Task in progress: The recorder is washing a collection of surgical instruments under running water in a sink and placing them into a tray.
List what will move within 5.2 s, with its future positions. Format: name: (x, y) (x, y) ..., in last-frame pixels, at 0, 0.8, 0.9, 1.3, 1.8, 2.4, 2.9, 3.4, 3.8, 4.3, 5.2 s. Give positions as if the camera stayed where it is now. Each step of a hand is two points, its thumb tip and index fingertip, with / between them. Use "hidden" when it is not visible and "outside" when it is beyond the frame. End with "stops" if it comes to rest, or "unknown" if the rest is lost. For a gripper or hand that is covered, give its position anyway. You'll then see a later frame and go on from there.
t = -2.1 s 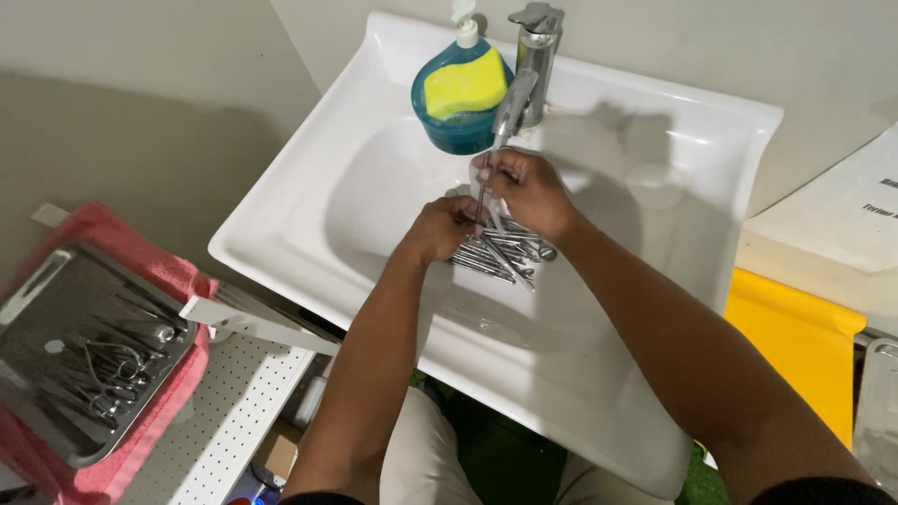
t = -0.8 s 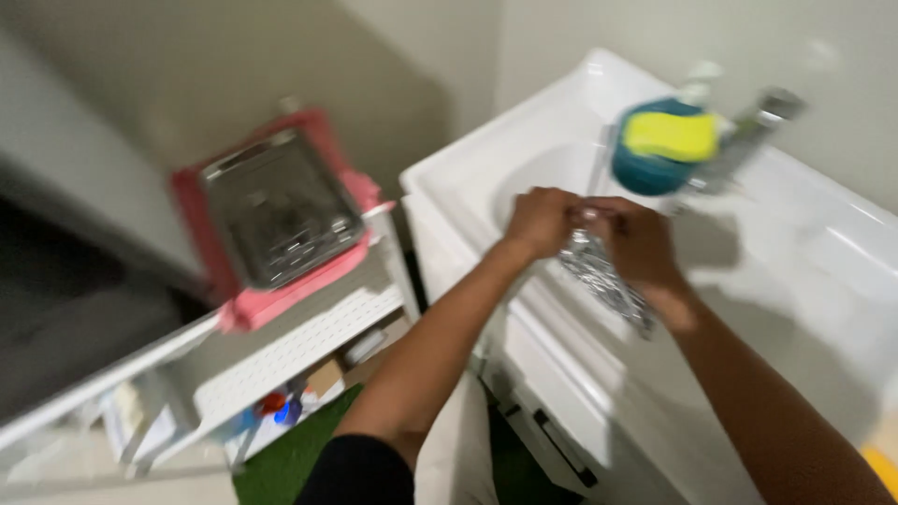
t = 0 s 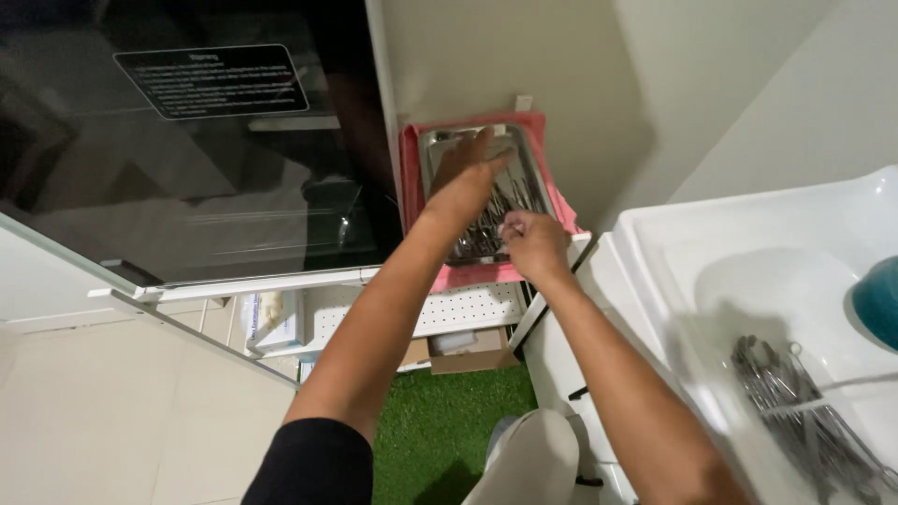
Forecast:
left hand: (483, 174)/(510, 153) (489, 216)/(488, 211) (488, 216)/(487, 212) (587, 213)/(596, 194) (821, 402)/(818, 403) (783, 409)/(798, 394) (842, 417)/(834, 411) (832, 415)/(866, 394) (826, 409)/(829, 406) (822, 415)/(823, 408) (806, 427)/(804, 425)
right hand: (502, 226)/(505, 219) (497, 221)/(499, 211) (496, 221)/(497, 211) (596, 220)/(591, 212) (838, 433)/(831, 432) (792, 460)/(799, 463) (826, 426)/(813, 423) (879, 421)/(871, 413) (889, 414)/(878, 415) (878, 415)/(869, 409) (879, 412)/(876, 411)

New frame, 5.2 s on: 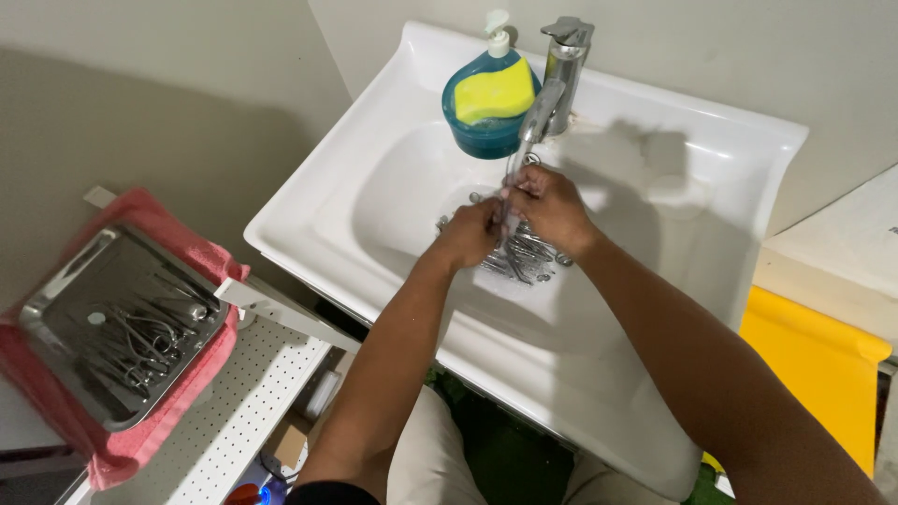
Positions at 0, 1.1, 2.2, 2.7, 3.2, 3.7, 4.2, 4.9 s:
bunch of thin steel instruments: (505, 229) (503, 224) (489, 185) (457, 175) (190, 250) (129, 346) hidden hidden
left hand: (500, 234)/(501, 232) (509, 219)/(498, 221) (487, 195)/(485, 196) (461, 198)/(459, 187) (207, 265)/(195, 249) (142, 352)/(148, 353) (149, 293)/(138, 272) (486, 231)/(489, 220)
right hand: (505, 192)/(507, 190) (513, 198)/(508, 196) (500, 194)/(495, 190) (470, 220)/(467, 208) (234, 275)/(211, 264) (147, 353)/(159, 355) (173, 294)/(150, 288) (521, 245)/(528, 242)

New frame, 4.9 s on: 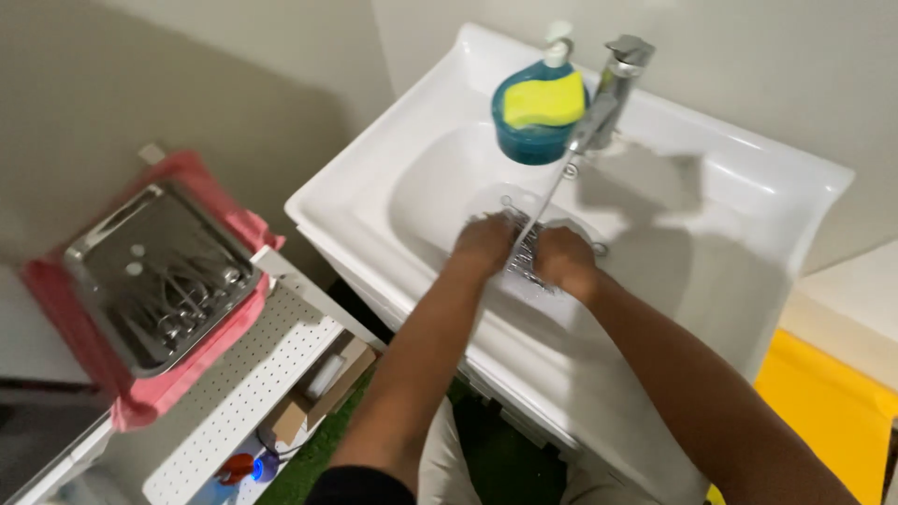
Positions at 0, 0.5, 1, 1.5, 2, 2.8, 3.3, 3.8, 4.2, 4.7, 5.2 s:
bunch of thin steel instruments: hidden (532, 218) (535, 220) (539, 211) (526, 205) (537, 217) (536, 212) (538, 208) (537, 209) (541, 203) (495, 176)
left hand: (501, 240)/(505, 230) (529, 223)/(533, 208) (525, 216)/(530, 207) (531, 218)/(526, 215) (521, 202)/(500, 180) (523, 251)/(521, 248) (529, 227)/(530, 223) (522, 222)/(533, 207) (528, 227)/(536, 205) (534, 232)/(532, 218) (482, 199)/(487, 185)
right hand: (535, 258)/(542, 256) (534, 237)/(528, 233) (544, 204)/(539, 207) (563, 192)/(565, 186) (539, 232)/(525, 205) (541, 219)/(535, 206) (546, 197)/(535, 199) (558, 180)/(548, 191) (549, 191)/(547, 185) (552, 190)/(549, 186) (494, 196)/(496, 185)

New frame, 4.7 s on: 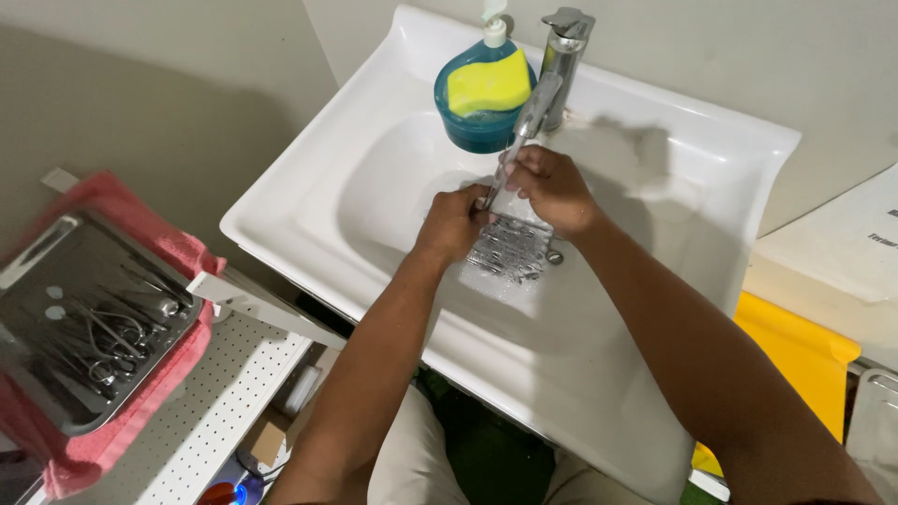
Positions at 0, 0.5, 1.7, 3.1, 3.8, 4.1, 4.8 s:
bunch of thin steel instruments: (497, 187) (444, 164) (51, 346) hidden hidden hidden hidden
left hand: (493, 217)/(489, 203) (433, 189)/(436, 174) (63, 343)/(68, 346) (460, 224)/(449, 209) (493, 208)/(503, 190) (501, 212)/(503, 204) (492, 207)/(499, 185)
right hand: (506, 172)/(502, 169) (446, 184)/(447, 172) (148, 298)/(113, 291) (542, 221)/(545, 220) (512, 191)/(509, 190) (507, 180)/(506, 179) (509, 168)/(510, 173)

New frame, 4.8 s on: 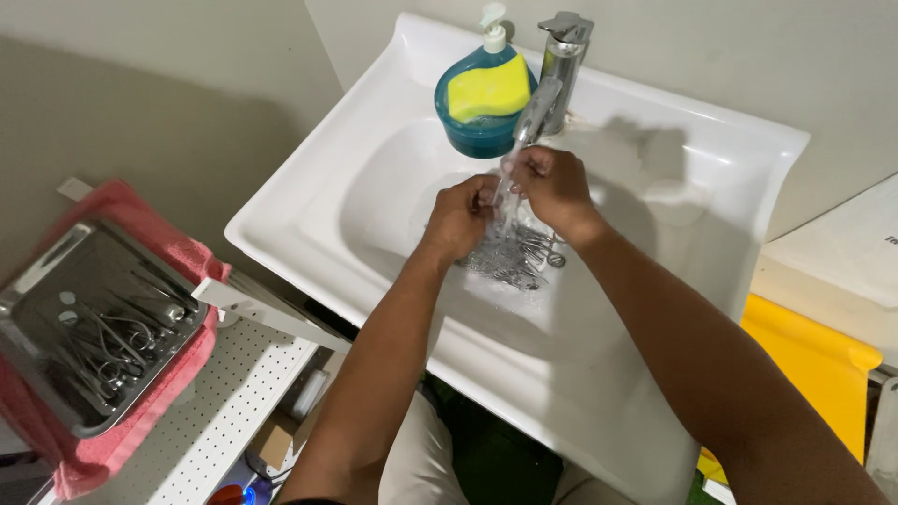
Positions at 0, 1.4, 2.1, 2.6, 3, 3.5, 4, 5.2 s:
bunch of thin steel instruments: (502, 194) (490, 188) (474, 178) (486, 191) (492, 194) (358, 177) (135, 324) hidden
pile of steel scissors and probes: (118, 342) (118, 342) (118, 342) (118, 342) (118, 342) (118, 342) (118, 342) (130, 323)
left hand: (490, 205)/(497, 183) (496, 201)/(489, 199) (462, 176)/(470, 185) (491, 190)/(490, 197) (489, 200)/(489, 176) (359, 197)/(361, 183) (135, 347)/(133, 328) (183, 334)/(104, 313)
right hand: (506, 166)/(508, 171) (499, 194)/(497, 200) (506, 178)/(506, 191) (521, 207)/(528, 215) (494, 209)/(493, 208) (376, 212)/(384, 205) (166, 304)/(165, 302) (165, 309)/(138, 299)

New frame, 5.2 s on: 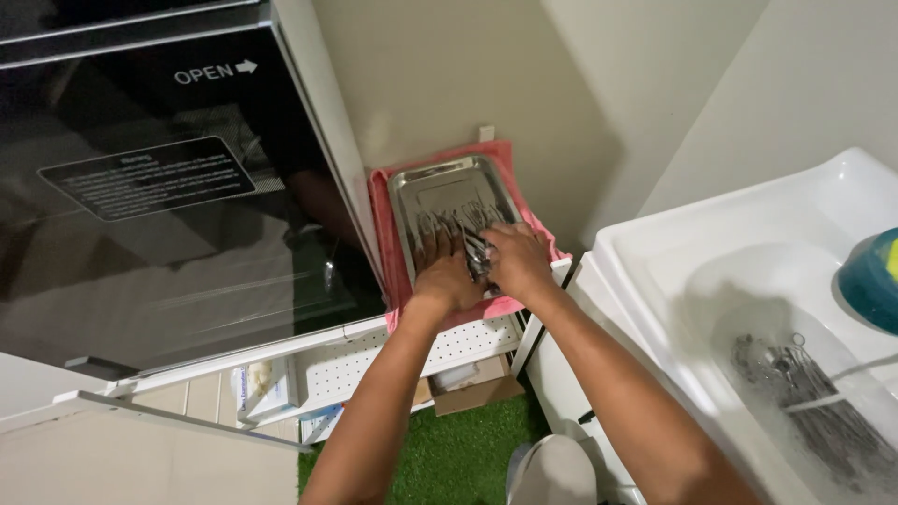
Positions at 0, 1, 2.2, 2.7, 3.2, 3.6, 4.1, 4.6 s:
bunch of thin steel instruments: hidden hidden hidden (846, 396) (811, 391) (813, 390) (827, 388) (837, 388)
pile of steel scissors and probes: (470, 248) (456, 241) (489, 265) stops
left hand: (491, 281)/(454, 229) (470, 258)/(451, 232) (752, 400)/(743, 395) (751, 386)/(734, 380) (804, 384)/(805, 378) (791, 390)/(802, 374) (779, 399)/(776, 395) (794, 403)/(798, 392)
right hand: (492, 255)/(482, 236) (471, 256)/(468, 235) (781, 432)/(775, 431) (833, 396)/(859, 388) (822, 403)/(814, 392) (821, 401)/(816, 391) (855, 381)/(846, 376) (881, 376)/(884, 371)

